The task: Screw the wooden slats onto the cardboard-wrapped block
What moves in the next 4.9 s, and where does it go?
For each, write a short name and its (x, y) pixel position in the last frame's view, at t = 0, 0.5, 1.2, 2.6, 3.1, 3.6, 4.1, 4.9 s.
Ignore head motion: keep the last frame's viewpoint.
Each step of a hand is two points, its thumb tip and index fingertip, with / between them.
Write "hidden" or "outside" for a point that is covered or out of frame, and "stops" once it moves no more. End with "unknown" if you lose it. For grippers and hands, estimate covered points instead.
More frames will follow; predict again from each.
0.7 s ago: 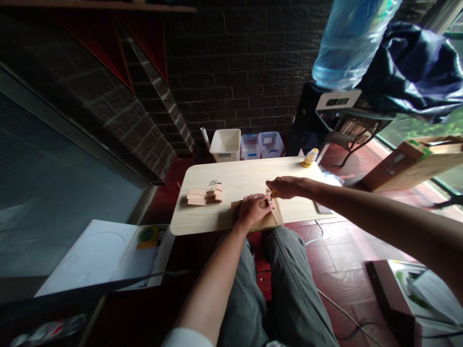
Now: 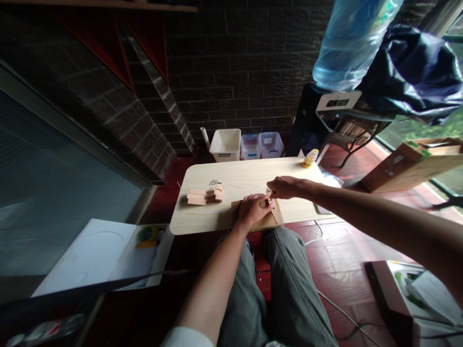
yellow and black screwdriver: (273, 192) (274, 192) (273, 192) (275, 191) (294, 195) (293, 205) (292, 210) (289, 211)
left hand: (272, 206)/(270, 198) (272, 206)/(271, 198) (271, 206)/(271, 197) (270, 206)/(271, 198) (272, 205)/(272, 197) (271, 205)/(272, 196) (272, 207)/(269, 198) (261, 200)/(262, 198)
right hand: (272, 197)/(273, 191) (273, 198)/(272, 192) (274, 198)/(271, 193) (269, 188)/(277, 188) (302, 192)/(297, 196) (293, 209)/(293, 205) (288, 212)/(289, 208) (285, 211)/(286, 209)

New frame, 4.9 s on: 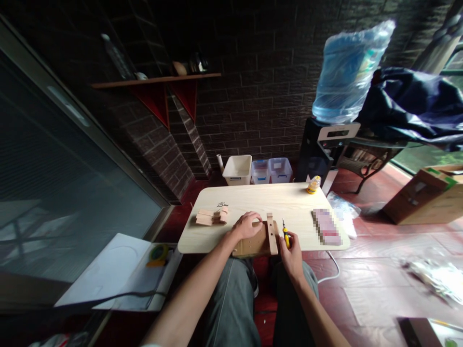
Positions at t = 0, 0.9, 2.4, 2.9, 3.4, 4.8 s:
yellow and black screwdriver: (287, 237) (285, 235) (295, 250) (296, 250) (296, 250) (284, 195)
cardboard-wrapped block: (254, 240) (254, 237) (275, 224) (276, 223) (277, 225) (266, 216)
hook-shaped wooden slat: (272, 234) (269, 230) (263, 242) (268, 242) (268, 245) (266, 199)
left hand: (260, 224)/(262, 223) (263, 236)/(264, 220) (268, 235)/(257, 202) (270, 251)/(262, 205) (272, 250)/(264, 203) (262, 202)/(260, 196)
right hand: (281, 237)/(285, 235) (280, 231)/(276, 229) (279, 244)/(296, 221) unknown

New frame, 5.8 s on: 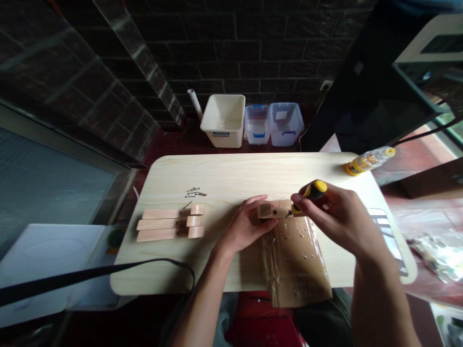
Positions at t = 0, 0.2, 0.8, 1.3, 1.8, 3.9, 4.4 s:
yellow and black screwdriver: (310, 194) (299, 194) (290, 212) (296, 232) (304, 239) hidden hidden
cardboard-wrapped block: (294, 255) (293, 255) (293, 259) (304, 285) (301, 290) (306, 286) (305, 286)
hook-shaped wooden slat: (279, 209) (275, 209) (273, 210) (289, 230) (293, 232) (295, 227) (298, 231)
left hand: (277, 222)/(274, 206) (275, 222)/(273, 203) (276, 221)/(278, 207) (291, 240)/(288, 219) (293, 240)/(293, 225) (295, 234)/(297, 226) (296, 233)/(299, 229)
right hand: (291, 201)/(297, 206) (282, 204)/(287, 205) (282, 216)/(281, 213) (301, 228)/(305, 232) (310, 238)/(318, 245) (312, 236)/(303, 237) (314, 229)/(307, 228)

